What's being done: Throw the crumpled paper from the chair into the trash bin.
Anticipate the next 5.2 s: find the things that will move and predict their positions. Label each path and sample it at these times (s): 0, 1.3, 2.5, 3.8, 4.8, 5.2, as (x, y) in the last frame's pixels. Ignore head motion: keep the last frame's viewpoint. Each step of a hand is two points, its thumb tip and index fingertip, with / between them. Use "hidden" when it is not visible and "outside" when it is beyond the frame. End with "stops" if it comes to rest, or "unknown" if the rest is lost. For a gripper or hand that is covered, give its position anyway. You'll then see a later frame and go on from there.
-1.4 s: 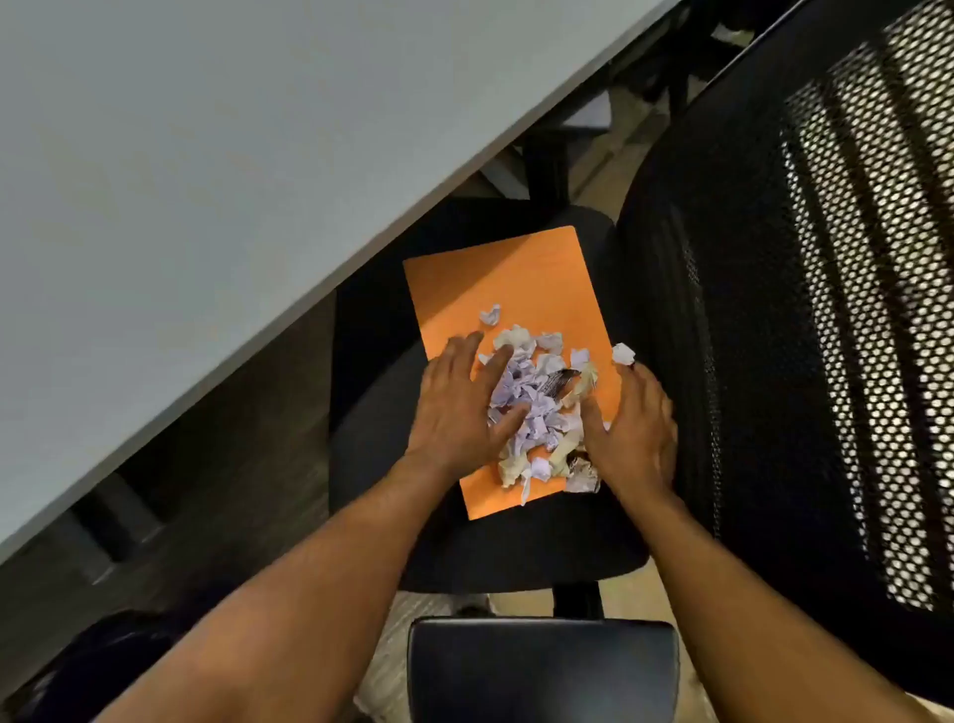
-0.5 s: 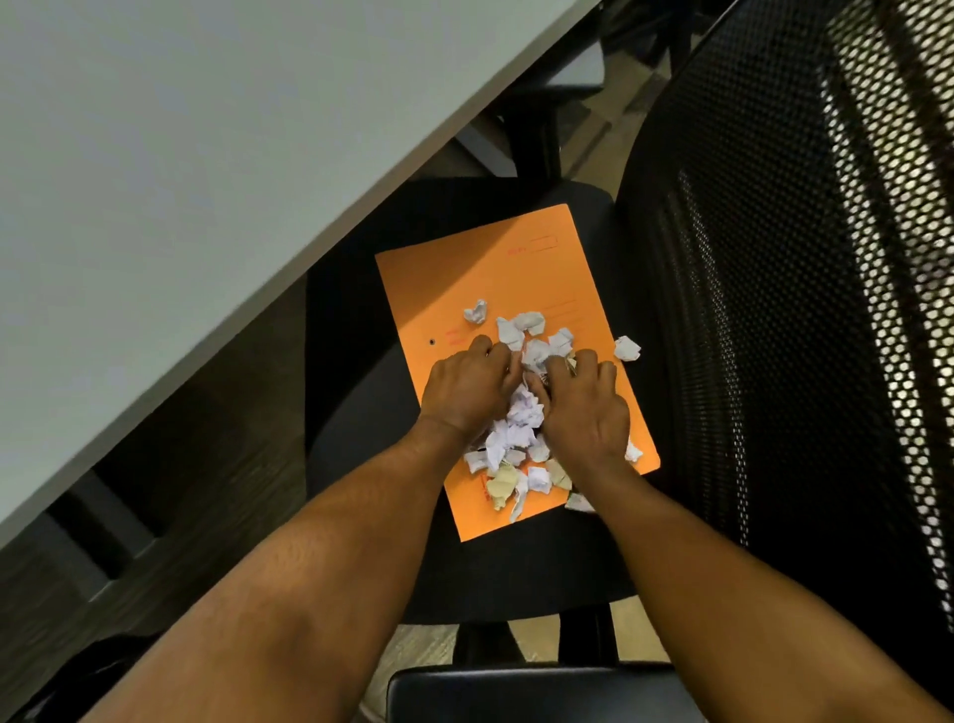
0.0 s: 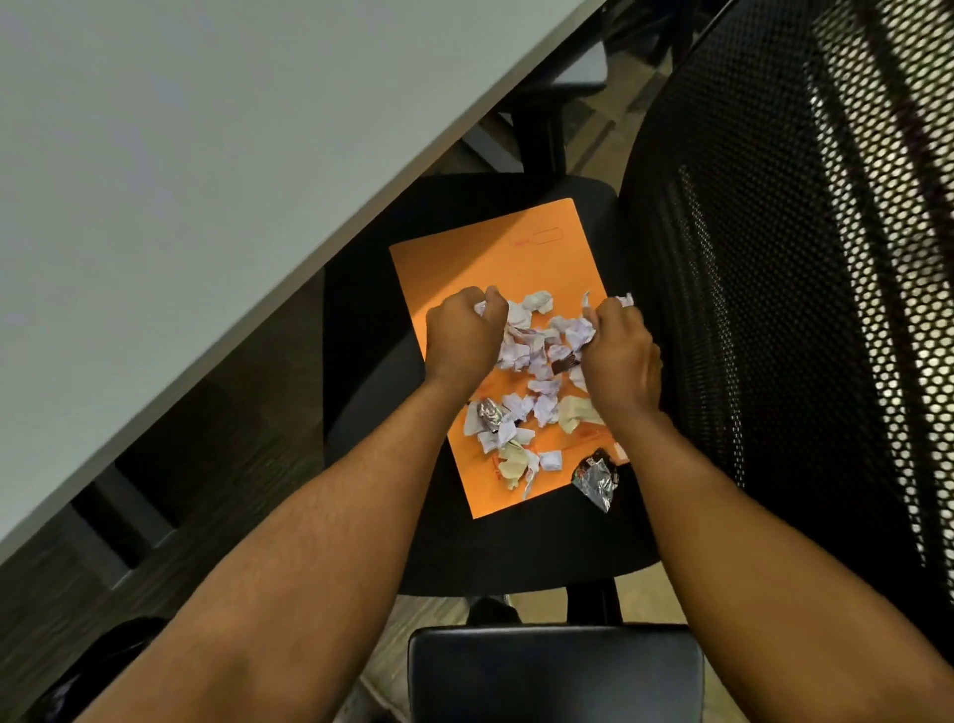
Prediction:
handful of white crumpled paper: (481, 313) outside outside hidden hidden hidden
handful of white and yellow crumpled paper: (590, 350) outside outside hidden hidden hidden
handful of white and yellow crumpled paper: (507, 447) (507, 447) (507, 447) (507, 447) (513, 415) (511, 400)
handful of crumpled paper and foil: (596, 477) (596, 477) (596, 477) (596, 477) (562, 405) (547, 393)
left hand: (490, 288)/(484, 334) outside outside (385, 526)/(353, 457) (517, 439)/(506, 412) (521, 417)/(503, 409)
right hand: (596, 314)/(605, 322) (40, 718)/outside outside (467, 454)/(504, 407) (562, 404)/(573, 372) (533, 401)/(538, 372)

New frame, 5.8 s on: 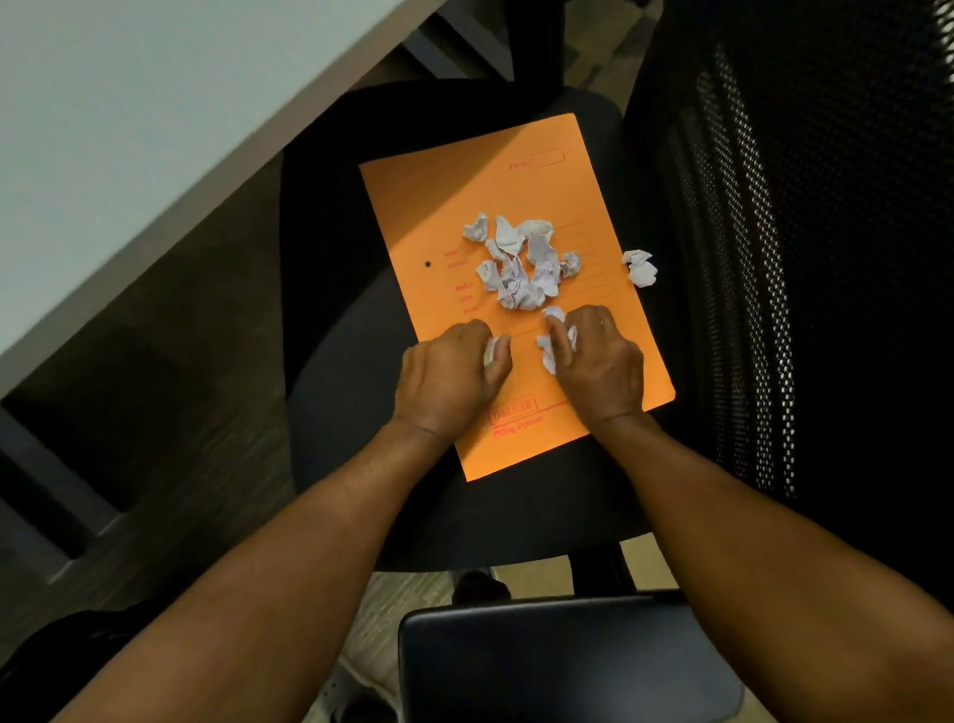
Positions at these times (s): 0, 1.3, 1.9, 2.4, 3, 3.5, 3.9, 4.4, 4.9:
handful of white and yellow crumpled paper: (489, 352) outside outside hidden hidden hidden hidden hidden hidden
handful of crumpled paper and foil: (556, 343) outside outside hidden hidden hidden hidden hidden hidden
handful of white crumpled paper: hidden hidden hidden hidden (492, 272) (492, 272) (492, 272) (512, 302) hidden
handful of white crumpled paper: hidden hidden hidden hidden (634, 271) (634, 271) (628, 259) (568, 307) hidden
left hand: (504, 333)/(481, 351) outside outside outside (14, 705)/(62, 634) (340, 443)/(319, 381) (506, 344)/(470, 236) (521, 308)/(499, 284) (499, 314)/(475, 320)
right hand: (554, 313)/(571, 331) outside outside outside outside/(21, 620) (437, 346)/(478, 300) (604, 253)/(642, 232) (578, 313)/(572, 285) (522, 325)/(537, 346)

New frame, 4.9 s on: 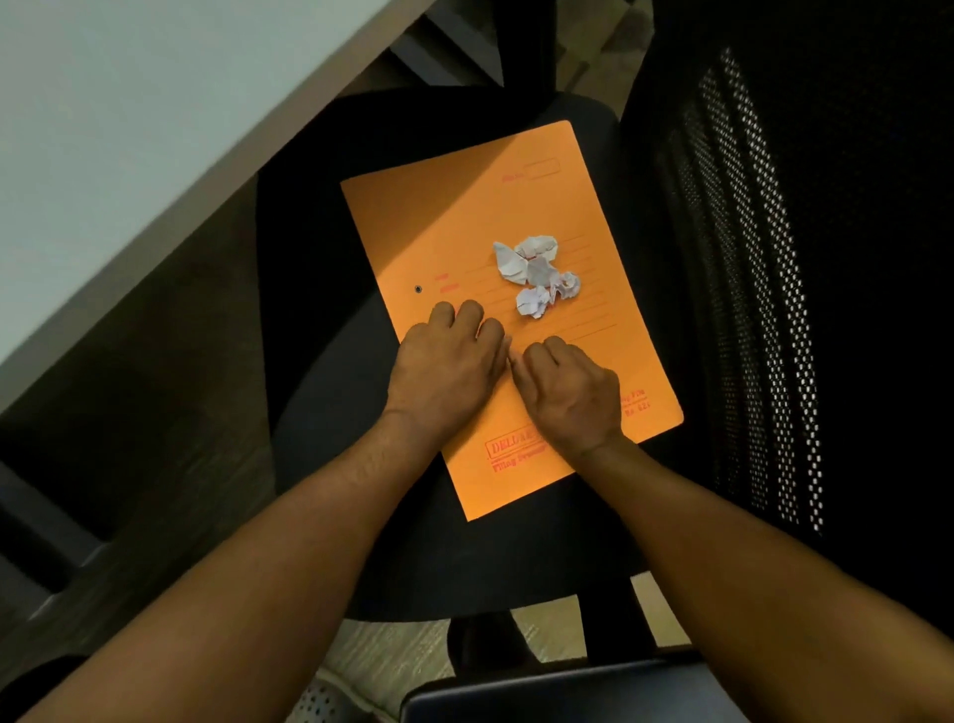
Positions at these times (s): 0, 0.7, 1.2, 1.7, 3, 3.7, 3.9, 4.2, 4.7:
small wad of white crumpled paper: (525, 258) (525, 258) (525, 258) (525, 258) (525, 258) (525, 258) (537, 257) (439, 344) (261, 502)
left hand: (495, 339)/(470, 345) (69, 571)/(89, 616) outside outside outside/(7, 692) (465, 339)/(479, 258) (518, 298)/(528, 217) (527, 305)/(541, 234) (430, 317)/(448, 297)
right hand: (520, 350)/(536, 370) (71, 503)/(160, 478) outside outside outside (517, 322)/(589, 260) (516, 297)/(559, 212) (542, 300)/(552, 270) (487, 308)/(515, 333)

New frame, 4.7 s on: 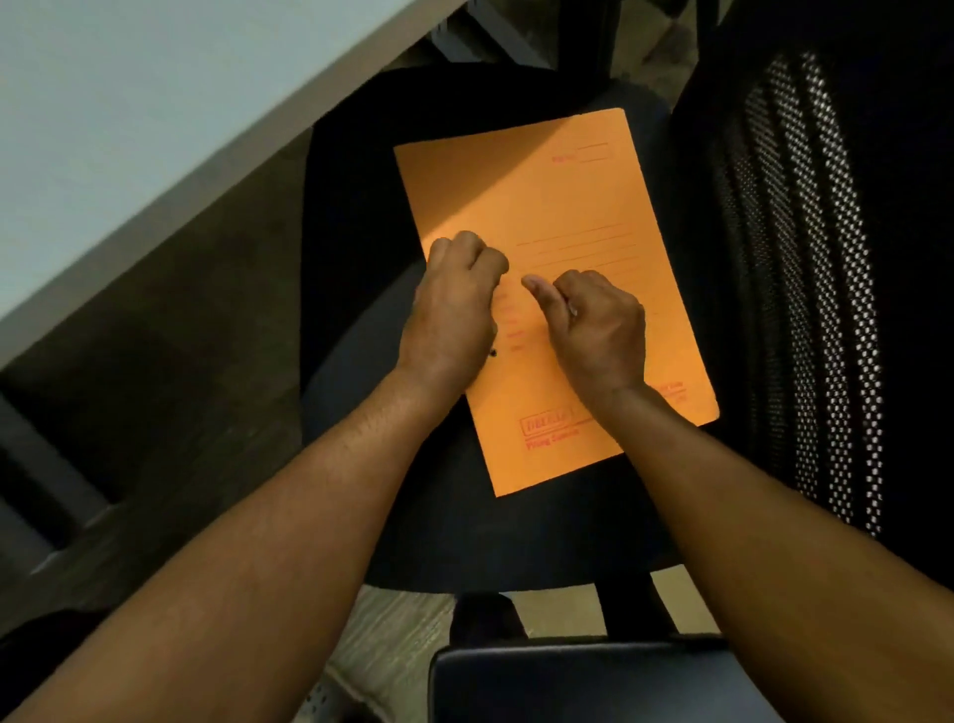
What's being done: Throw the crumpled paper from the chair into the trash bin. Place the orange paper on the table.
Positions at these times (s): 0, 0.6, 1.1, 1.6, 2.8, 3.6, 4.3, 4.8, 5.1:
orange paper folder: (555, 295) (555, 295) (555, 295) (555, 295) (555, 295) (560, 298) (576, 371) outside hidden
small wad of white crumpled paper: (285, 457) (21, 654) hidden hidden hidden hidden hidden hidden hidden
left hand: (473, 283)/(492, 265) outside/(19, 641) outside outside outside (486, 426)/(437, 383) (464, 457)/(507, 453) unknown
right hand: (534, 275)/(556, 308) outside/(18, 600) outside outside outside (610, 361)/(665, 325) (756, 439)/(753, 435) unknown

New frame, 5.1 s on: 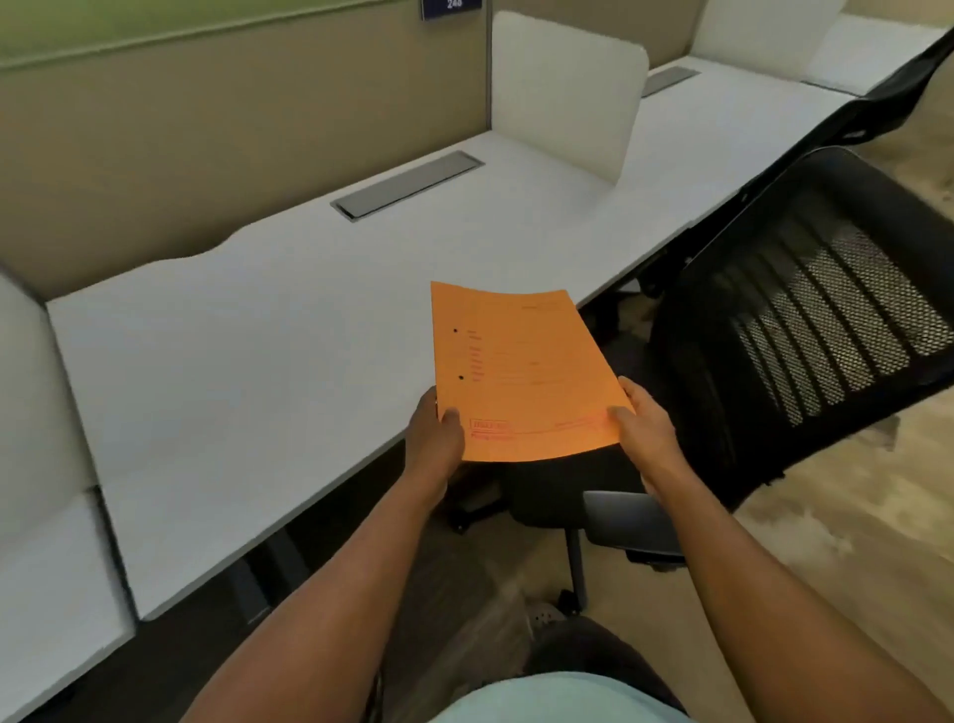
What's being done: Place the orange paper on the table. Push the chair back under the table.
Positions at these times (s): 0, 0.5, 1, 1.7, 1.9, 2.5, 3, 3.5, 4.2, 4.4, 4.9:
orange paper folder: (525, 373) (367, 330) (325, 253) (322, 258) (317, 261) (308, 248) stops
left hand: (455, 400)/(469, 387) (316, 378)/(313, 361) (302, 297)/(272, 289) (305, 290)/(282, 289) (328, 306)/(291, 309) (314, 291)/(279, 287) (303, 288)/(271, 284) (321, 325)/(292, 320) (402, 432)/(367, 407) (462, 441)/(427, 407) (697, 478)/(643, 428)
right hand: (613, 403)/(614, 377) (455, 346)/(457, 310) (393, 263)/(395, 240) (374, 260)/(381, 243) (352, 265)/(378, 254) (340, 265)/(358, 241) (344, 268)/(362, 246) (368, 301)/(382, 275) (452, 426)/(475, 364) (504, 436)/(528, 371) (721, 501)/(734, 420)

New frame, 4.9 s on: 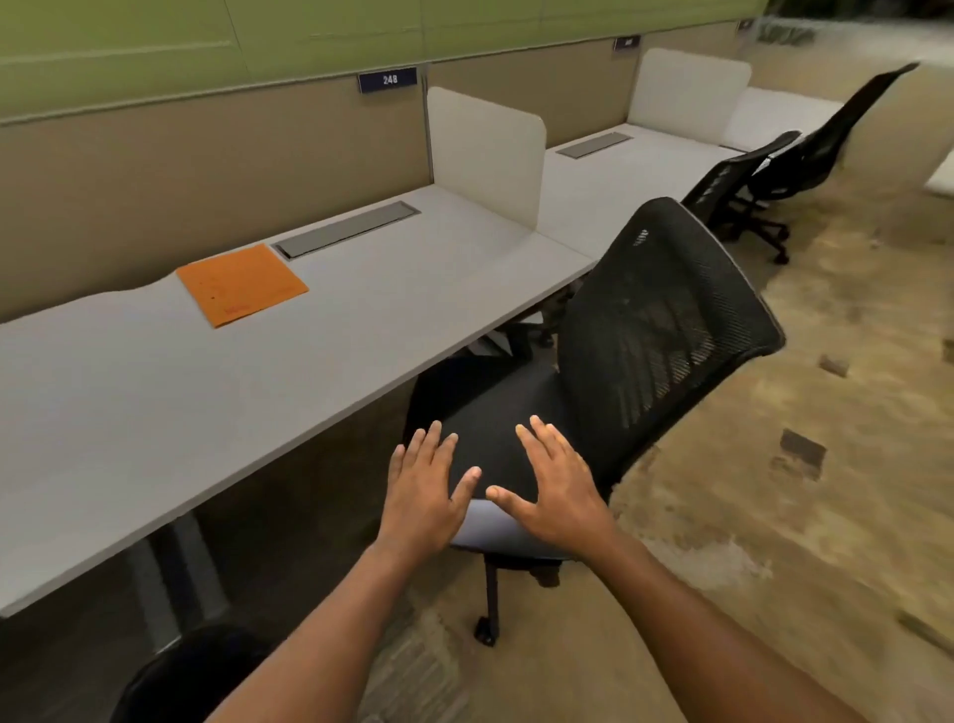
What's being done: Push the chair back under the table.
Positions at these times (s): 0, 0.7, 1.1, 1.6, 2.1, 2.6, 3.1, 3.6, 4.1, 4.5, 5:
black mesh office chair: (589, 402) (589, 402) (579, 422) (561, 423) (565, 430) (566, 452) (595, 516) (586, 557) (537, 540) (470, 507) (415, 468)
left hand: (476, 466)/(451, 427) (743, 334)/(697, 297) (802, 284)/(736, 250) (759, 294)/(687, 263) (776, 305)/(735, 328) (786, 401)/(718, 412) (890, 544)/(728, 528) (795, 592)/(692, 617) (638, 546)/(586, 574) (459, 479)/(444, 523) (309, 403)/(319, 458)
right hand: (489, 485)/(522, 419) (769, 329)/(784, 285) (772, 262)/(780, 236) (702, 251)/(692, 228) (703, 255)/(675, 257) (747, 297)/(717, 287) (813, 319)/(794, 335) (848, 364)/(799, 363) (750, 348)/(740, 375) (626, 318)/(636, 348) (521, 276)/(548, 311)

